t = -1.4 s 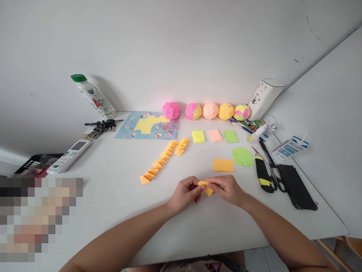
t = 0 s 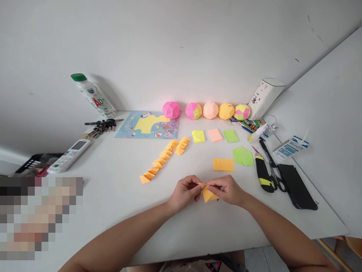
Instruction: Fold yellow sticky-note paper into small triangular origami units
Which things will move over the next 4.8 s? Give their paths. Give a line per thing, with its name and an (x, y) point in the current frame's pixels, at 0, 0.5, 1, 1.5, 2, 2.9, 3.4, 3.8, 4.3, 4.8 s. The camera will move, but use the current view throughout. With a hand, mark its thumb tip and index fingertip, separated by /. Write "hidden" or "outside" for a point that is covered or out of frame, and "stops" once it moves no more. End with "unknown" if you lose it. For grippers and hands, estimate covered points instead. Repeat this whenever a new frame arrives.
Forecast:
right hand: (209, 188)/(212, 198) (209, 188)/(209, 196) (209, 188)/(209, 196) (209, 188)/(208, 195) (208, 190)/(209, 197) (208, 189)/(209, 197) (208, 186)/(208, 189) (213, 180)/(211, 184) (211, 182)/(212, 188) (207, 187)/(207, 188)

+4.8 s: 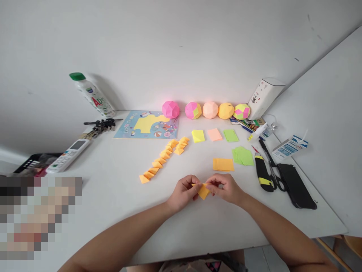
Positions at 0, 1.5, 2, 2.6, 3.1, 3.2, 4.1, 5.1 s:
left hand: (202, 183)/(197, 188) (205, 188)/(200, 193) (201, 183)/(198, 187) (196, 175)/(195, 182) (201, 180)/(199, 175) (202, 181)/(200, 175) (203, 186)/(205, 179) (203, 186)/(204, 179)
right hand: (207, 187)/(207, 188) (209, 190)/(210, 194) (209, 187)/(209, 189) (213, 184)/(217, 188) (210, 178)/(208, 179) (210, 179)/(208, 178) (208, 183)/(205, 180) (208, 185)/(205, 184)

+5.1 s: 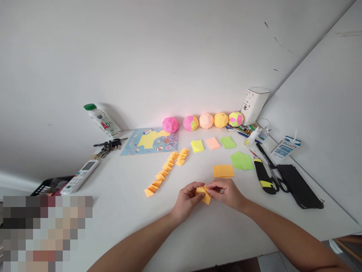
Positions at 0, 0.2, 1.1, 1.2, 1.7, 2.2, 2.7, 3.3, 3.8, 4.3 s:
yellow-orange sticky-note paper: (204, 195) (204, 195) (205, 198) (206, 199) (206, 198) (206, 199) stops
left hand: (204, 194)/(204, 186) (204, 194)/(204, 186) (205, 192)/(203, 194) stops
right hand: (209, 191)/(206, 191) (209, 190)/(206, 192) (208, 192)/(204, 194) (208, 192)/(204, 193) (206, 192)/(207, 195) (206, 191)/(209, 194) (206, 192)/(208, 195) (206, 195)/(207, 197) (206, 193)/(207, 196) (208, 193)/(210, 198)

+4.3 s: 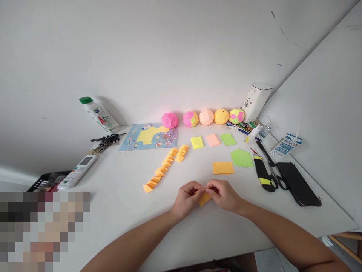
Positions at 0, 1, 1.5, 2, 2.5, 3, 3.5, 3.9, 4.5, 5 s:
yellow-orange sticky-note paper: (204, 198) (206, 197) (207, 181) (203, 194) (205, 189) stops
left hand: (204, 190)/(202, 193) (204, 189)/(203, 193) (201, 185)/(205, 196) (201, 186)/(197, 197) (203, 189)/(202, 192) (204, 191)/(204, 182) (204, 192)/(205, 183) stops
right hand: (208, 190)/(210, 194) (209, 190)/(213, 195) (214, 182)/(213, 188) (210, 191)/(206, 194) (208, 187)/(211, 192) (209, 187)/(205, 185) (209, 188)/(206, 187) (208, 190)/(208, 192) stops

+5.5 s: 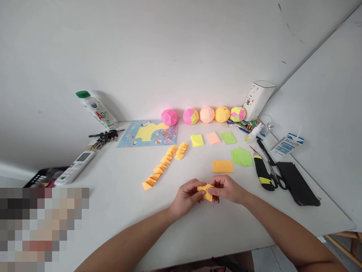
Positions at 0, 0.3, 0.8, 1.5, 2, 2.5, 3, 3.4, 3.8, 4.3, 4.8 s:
left hand: (204, 192)/(206, 186) (204, 192)/(206, 186) (204, 192)/(207, 186) (203, 192)/(206, 186) (203, 192)/(206, 185) (204, 192)/(207, 186) (205, 193)/(206, 190) (205, 193)/(206, 191) (206, 194)/(205, 196) stops
right hand: (208, 191)/(211, 192) (208, 191)/(211, 192) (209, 190)/(211, 192) (208, 189)/(209, 184) (208, 188)/(210, 188) (208, 189)/(209, 187) (209, 190)/(210, 191) (208, 189)/(208, 188) (208, 190)/(207, 188) stops

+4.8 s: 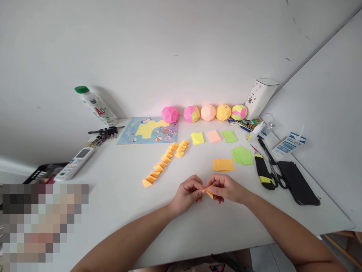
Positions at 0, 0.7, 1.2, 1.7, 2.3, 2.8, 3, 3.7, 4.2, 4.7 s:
yellow-orange sticky-note paper: (208, 192) (208, 194) (203, 187) (202, 187) (203, 188) (204, 189) (205, 191) (210, 187) (203, 182) (203, 185)
left hand: (205, 191)/(204, 193) (206, 193)/(205, 194) (203, 185)/(200, 188) (204, 188)/(207, 189) (204, 187)/(206, 191) (205, 187)/(203, 192) (205, 187)/(202, 193) (203, 185)/(203, 185) (200, 181)/(205, 191) (201, 181)/(202, 190)
right hand: (209, 189)/(209, 189) (208, 192)/(211, 194) (208, 190)/(207, 187) (208, 188)/(207, 190) (207, 188)/(208, 191) (208, 190)/(210, 194) (208, 190)/(213, 197) (214, 185)/(220, 190) (214, 185)/(209, 188) (209, 192)/(206, 187)

